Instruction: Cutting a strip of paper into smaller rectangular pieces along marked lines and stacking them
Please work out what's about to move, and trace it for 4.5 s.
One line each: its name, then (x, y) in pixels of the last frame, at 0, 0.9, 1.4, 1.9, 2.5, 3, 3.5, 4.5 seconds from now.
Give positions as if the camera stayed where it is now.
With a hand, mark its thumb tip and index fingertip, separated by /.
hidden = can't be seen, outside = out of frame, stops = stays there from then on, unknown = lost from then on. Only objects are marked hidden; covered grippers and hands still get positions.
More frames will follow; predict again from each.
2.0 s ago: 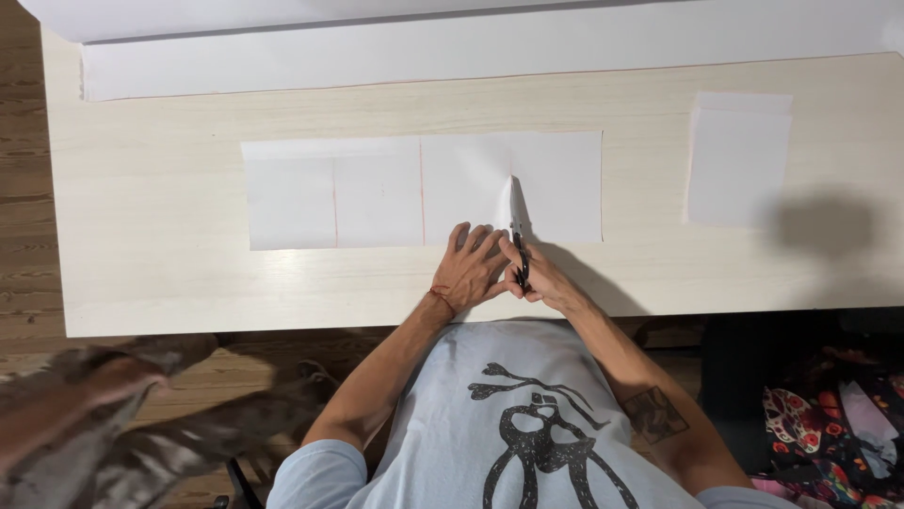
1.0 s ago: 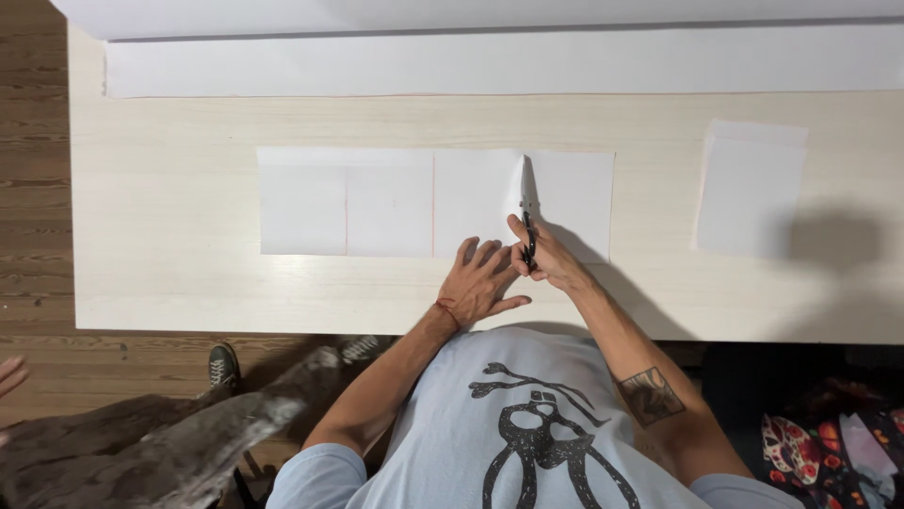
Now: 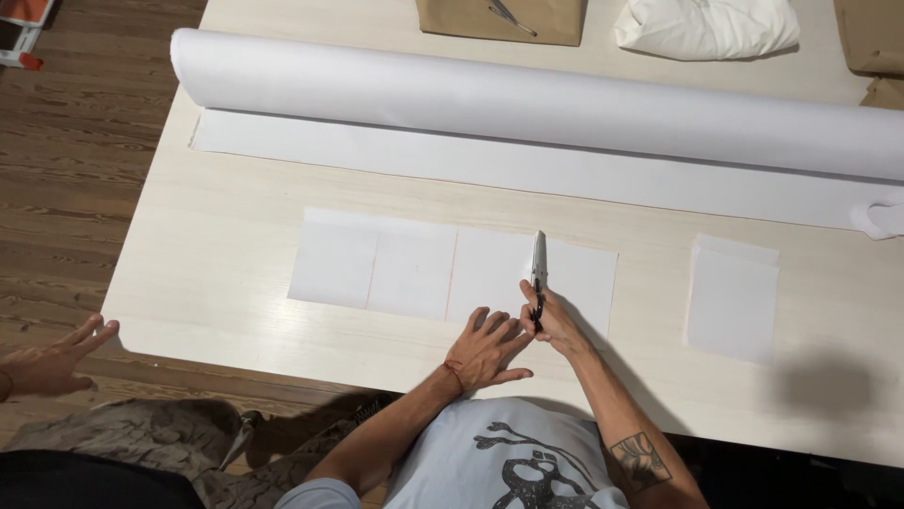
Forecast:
black-handled scissors: (538, 283) (617, 280) (502, 367) (493, 356) (494, 352) (490, 343) (488, 329) (482, 299)
white paper strip with red lines: (452, 273) (417, 267) (436, 260) stops
left hand: (533, 375)/(530, 337) (450, 324)/(447, 296) (482, 306)/(468, 286) (484, 307)/(469, 286) (476, 294)/(464, 267) (477, 297)/(456, 263) stops
right hand: (521, 278)/(519, 301) (593, 286)/(594, 297) (488, 374)/(501, 426) (478, 361)/(485, 377) (476, 360)/(483, 372) (473, 351)/(481, 364) (470, 336)/(478, 350) (467, 302)/(473, 322)

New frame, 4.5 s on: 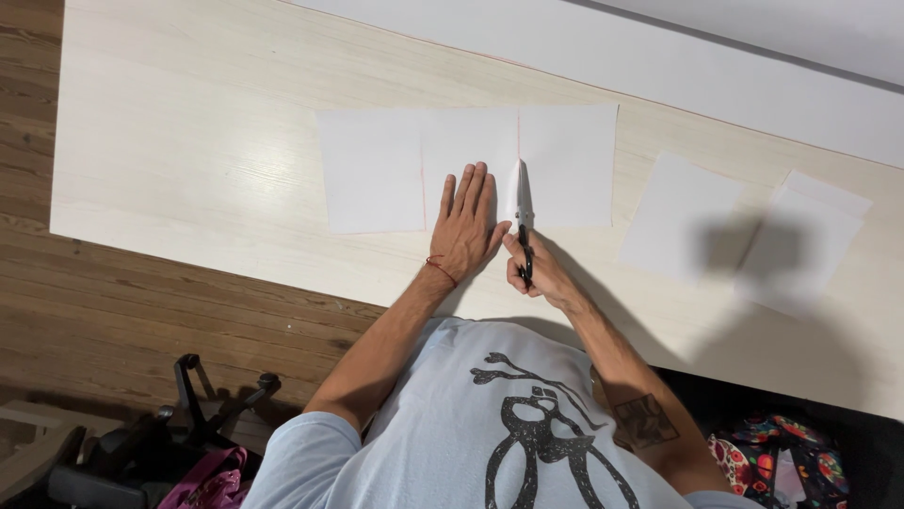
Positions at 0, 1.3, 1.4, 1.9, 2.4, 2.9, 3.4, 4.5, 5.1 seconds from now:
black-handled scissors: (523, 226) (524, 174) (524, 172) (533, 166) (501, 267) (468, 306) (460, 281) (453, 272) (450, 264)
white paper strip with red lines: (469, 167) (468, 165) (468, 165) (425, 169) (425, 176) (424, 170) (422, 161) stops
right hand: (506, 230)/(507, 249) (503, 173)/(505, 197) (503, 172)/(506, 195) (517, 165)/(513, 185) (490, 283)/(489, 292) (454, 318)/(461, 335) (441, 293)/(448, 307) (436, 287)/(445, 297) (432, 281)/(442, 290)

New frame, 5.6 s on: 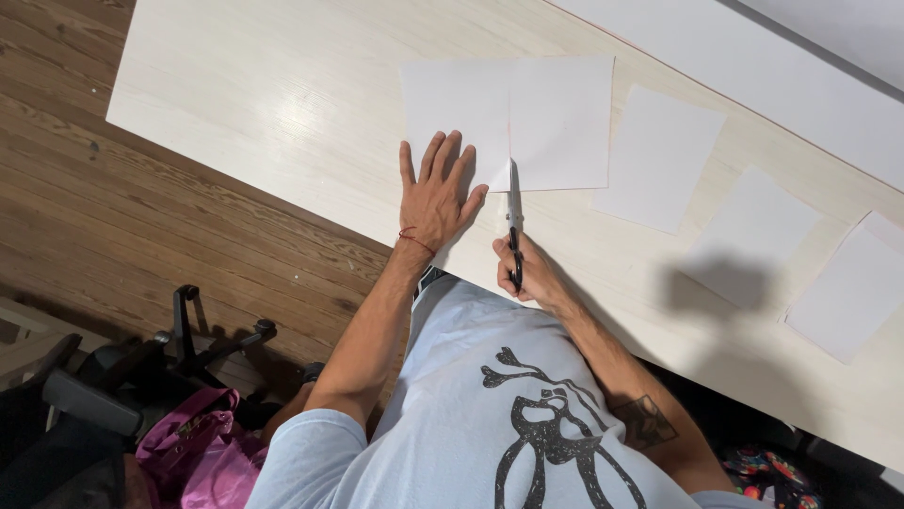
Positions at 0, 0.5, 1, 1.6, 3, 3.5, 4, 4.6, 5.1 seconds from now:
black-handled scissors: (514, 229) (512, 216) (513, 197) (512, 174) (527, 137) (557, 253) (540, 256) (526, 249) (531, 261)
white paper strip with red lines: (508, 124) (508, 125) (507, 125) (505, 124) (457, 128) (445, 137) (494, 111) (538, 147) (581, 204)
left hand: (487, 185)/(472, 148) (487, 186)/(472, 149) (487, 187)/(471, 150) (487, 186)/(471, 149) (481, 183)/(455, 140) (422, 113)/(404, 71) (475, 61)/(472, 51) (522, 101)/(521, 69) (564, 146)/(554, 122)
right hand: (495, 237)/(496, 253) (492, 226)/(495, 241) (492, 203)/(494, 223) (492, 177)/(494, 201) (504, 161)/(512, 165) (554, 298)/(569, 266) (555, 289)/(562, 267) (544, 288)/(544, 259) (618, 191)/(667, 154)

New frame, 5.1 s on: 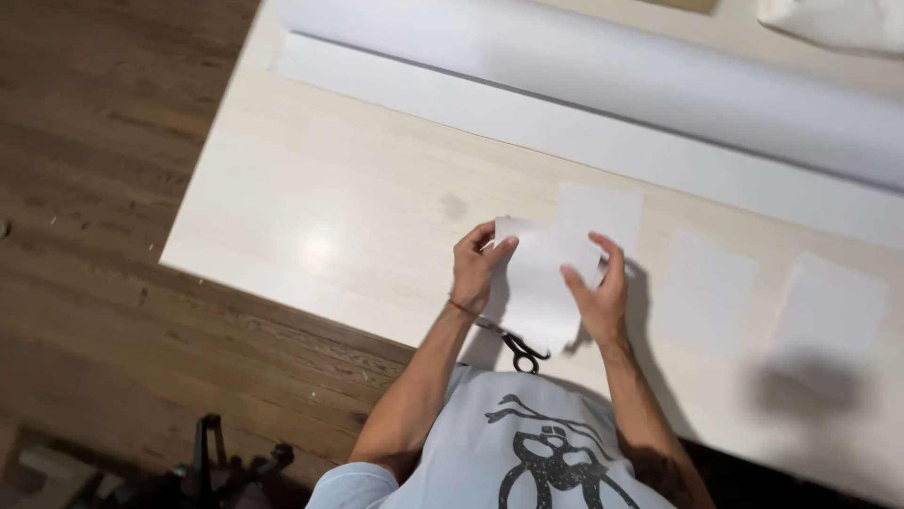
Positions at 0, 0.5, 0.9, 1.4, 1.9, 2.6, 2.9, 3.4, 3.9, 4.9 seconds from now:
white paper strip with red lines: (540, 283) (582, 248) (585, 272) (693, 298) (686, 328) hidden hidden hidden hidden hidden
stack of white paper rectangles: (828, 324) (828, 324) (828, 324) (828, 324) (828, 324) (800, 329) (780, 334) (866, 337) (865, 325) (761, 393)
left hand: (516, 239)/(506, 223) (565, 248)/(558, 173) (567, 258)/(573, 243) (686, 303)/(673, 245) (676, 316)/(666, 290) (757, 339)/(750, 277) (752, 339)/(726, 306) (860, 346)/(846, 280) (848, 328)/(837, 300) (745, 340)/(758, 315)
right hand: (566, 268)/(598, 234) (589, 266)/(638, 227) (602, 277)/(646, 229) (749, 325)/(776, 300) (832, 358)/(869, 333) (869, 357)/(860, 338) (842, 354)/(851, 332) (850, 343)/(864, 339) (866, 331)/(876, 311) (768, 406)/(754, 380)

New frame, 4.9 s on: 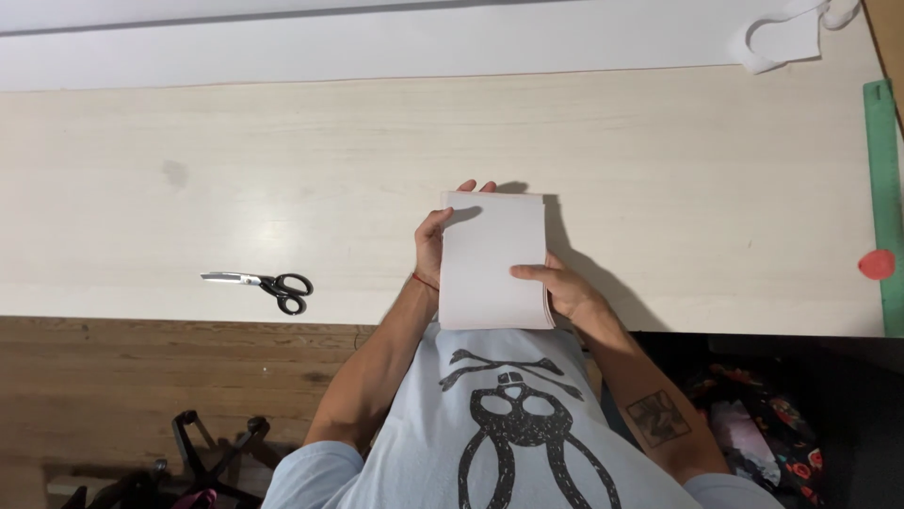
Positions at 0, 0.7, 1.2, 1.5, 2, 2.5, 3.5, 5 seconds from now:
black-handled scissors: (264, 283) (264, 283) (264, 283) (264, 283) (264, 283) (255, 279) (377, 253) (792, 254)
stack of white paper rectangles: (493, 260) (512, 214) (539, 200) (539, 200) (539, 200) (539, 200) (539, 200) (534, 255)
left hand: (450, 214)/(475, 182) (473, 207)/(465, 186) (479, 376)/(529, 359) (392, 333)/(387, 336) (485, 322)/(496, 327) (336, 279)/(308, 257) (414, 311)/(430, 283) (511, 256)/(487, 234)
right hand: (507, 269)/(507, 247) (511, 223)/(542, 187) (563, 224)/(564, 191) (513, 317)/(504, 300) (543, 296)/(538, 287) (483, 310)/(483, 302) (418, 246)/(402, 238) (625, 232)/(631, 186)

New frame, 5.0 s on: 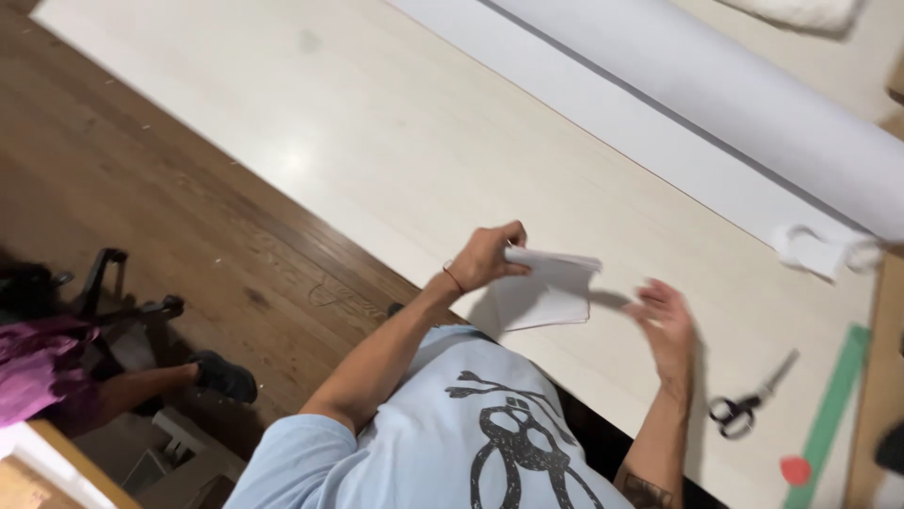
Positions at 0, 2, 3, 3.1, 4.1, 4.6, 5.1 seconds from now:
stack of white paper rectangles: (545, 287) (222, 76) (227, 56) (227, 53) outside outside outside
large white paper roll: (678, 68) outside outside outside (511, 10) (516, 54) (479, 102)
left hand: (529, 274)/(522, 244) (191, 86)/(211, 90) (195, 59)/(213, 64) (195, 58)/(214, 63) outside outside outside
right hand: (628, 312)/(654, 279) outside outside outside outside (578, 14)/(603, 55) (532, 74)/(551, 123)

